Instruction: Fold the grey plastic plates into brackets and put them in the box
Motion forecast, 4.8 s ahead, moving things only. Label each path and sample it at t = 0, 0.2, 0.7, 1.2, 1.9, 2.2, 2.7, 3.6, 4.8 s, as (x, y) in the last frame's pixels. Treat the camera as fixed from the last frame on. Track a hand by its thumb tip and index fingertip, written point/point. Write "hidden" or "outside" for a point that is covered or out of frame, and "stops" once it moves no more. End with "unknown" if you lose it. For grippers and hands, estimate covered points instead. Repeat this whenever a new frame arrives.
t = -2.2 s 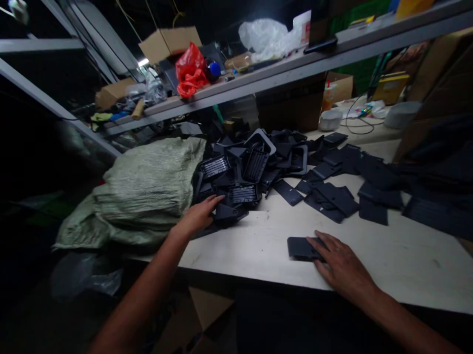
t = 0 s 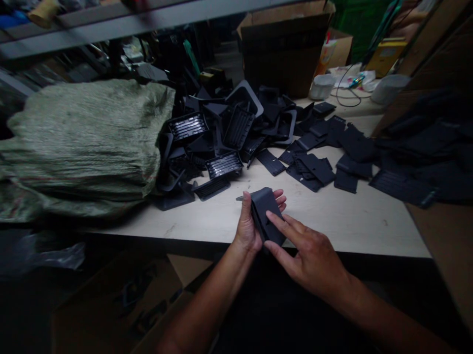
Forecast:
grey keyhole cover plate: (269, 216) (269, 216) (274, 219) (278, 221) (288, 231) (287, 231) (296, 227) (265, 219) (274, 227)
ribbed grey plastic bracket: (258, 218) (259, 217) (262, 221) (269, 210) (280, 229) (281, 229) (291, 226) (264, 211) (270, 226)
left hand: (244, 190)/(274, 192) (246, 189)/(272, 189) (250, 191)/(280, 188) (256, 183)/(279, 184) (290, 207)/(284, 217) (282, 198)/(262, 215) (280, 206)/(271, 221) (263, 187)/(278, 196) (257, 196)/(264, 201)
right hand: (271, 242)/(267, 214) (271, 242)/(268, 212) (280, 228)/(282, 200) (279, 218)/(276, 216) (281, 230)/(283, 228) (290, 216)/(290, 221) (289, 200)/(298, 219) (275, 235)/(274, 236) (289, 220)/(284, 236)

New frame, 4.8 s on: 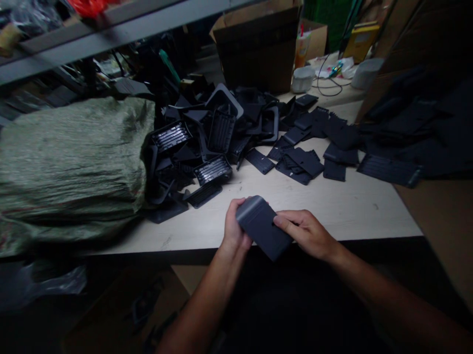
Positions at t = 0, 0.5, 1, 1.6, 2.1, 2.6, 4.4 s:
grey keyhole cover plate: (265, 227) (278, 227) (288, 212) (289, 216) (307, 213) (301, 219) hidden
ribbed grey plastic bracket: (260, 226) (274, 228) (286, 210) (284, 211) (302, 209) (296, 220) hidden
left hand: (246, 198)/(254, 202) (261, 210)/(254, 227) (267, 211)/(279, 214) (281, 194)/(286, 195) (296, 191)/(299, 190) (272, 204)/(282, 204) (175, 299)/(180, 291)
right hand: (276, 219)/(275, 235) (283, 200)/(280, 201) (293, 208)/(282, 206) (294, 219)/(284, 212) (306, 224)/(297, 201) (309, 206)/(307, 219) unknown

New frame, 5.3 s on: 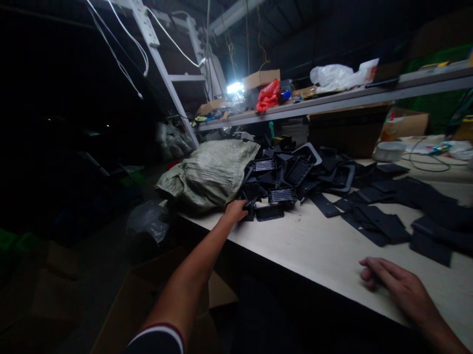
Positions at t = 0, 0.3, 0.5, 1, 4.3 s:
ribbed grey plastic bracket: (248, 206) (245, 202) (241, 191) (233, 197) hidden
left hand: (249, 208)/(246, 206) (246, 208)/(242, 206) (241, 190)/(238, 191) (232, 195)/(228, 200) unknown

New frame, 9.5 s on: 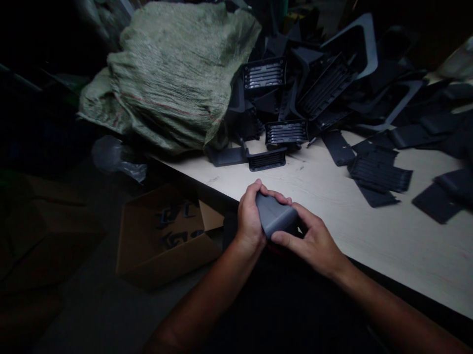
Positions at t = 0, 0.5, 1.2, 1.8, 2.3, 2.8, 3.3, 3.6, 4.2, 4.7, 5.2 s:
ribbed grey plastic bracket: (271, 212) (270, 220) (279, 223) (275, 213) (274, 224) (261, 230) (283, 237) (276, 219) (267, 224) (268, 229) (205, 238)
grey keyhole cover plate: (277, 218) (275, 221) (285, 223) (277, 214) (279, 231) (266, 231) (287, 237) (282, 218) (270, 233) (274, 235) (207, 240)
right hand: (271, 234)/(275, 209) (291, 216)/(287, 221) (291, 196)/(296, 213) (285, 219)/(277, 223) (278, 235)/(276, 239) (284, 232)/(275, 240) (292, 217)/(295, 232) (309, 203)/(309, 197) (274, 250)/(268, 243) (279, 248)/(270, 230) (280, 265)/(272, 256)

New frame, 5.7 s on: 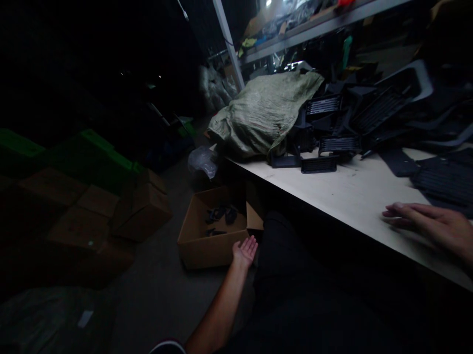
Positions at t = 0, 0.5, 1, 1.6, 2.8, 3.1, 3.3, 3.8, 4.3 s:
ribbed grey plastic bracket: (319, 165) (319, 165) (319, 165) (316, 163) (269, 195) (287, 208) (291, 205) (293, 215) (296, 217)
grey keyhole cover plate: (443, 181) (446, 179) (415, 167) (454, 160) (360, 192) (355, 190) (357, 188) (307, 208) (306, 210)
left hand: (242, 241)/(244, 237) (250, 225)/(251, 219) (291, 215)/(290, 215) (324, 154)/(323, 143) (263, 173)/(282, 170) (285, 178)/(306, 191) (280, 178)/(310, 192) (280, 187)/(305, 190) (286, 188)/(310, 194)
right hand: (391, 206)/(385, 210) (445, 193)/(466, 183) (403, 184)/(408, 179) (461, 177)/(447, 179) (373, 188)/(372, 178) (356, 195)/(360, 184) (359, 199)/(362, 187) (309, 220)/(308, 201) (304, 223)/(303, 205)

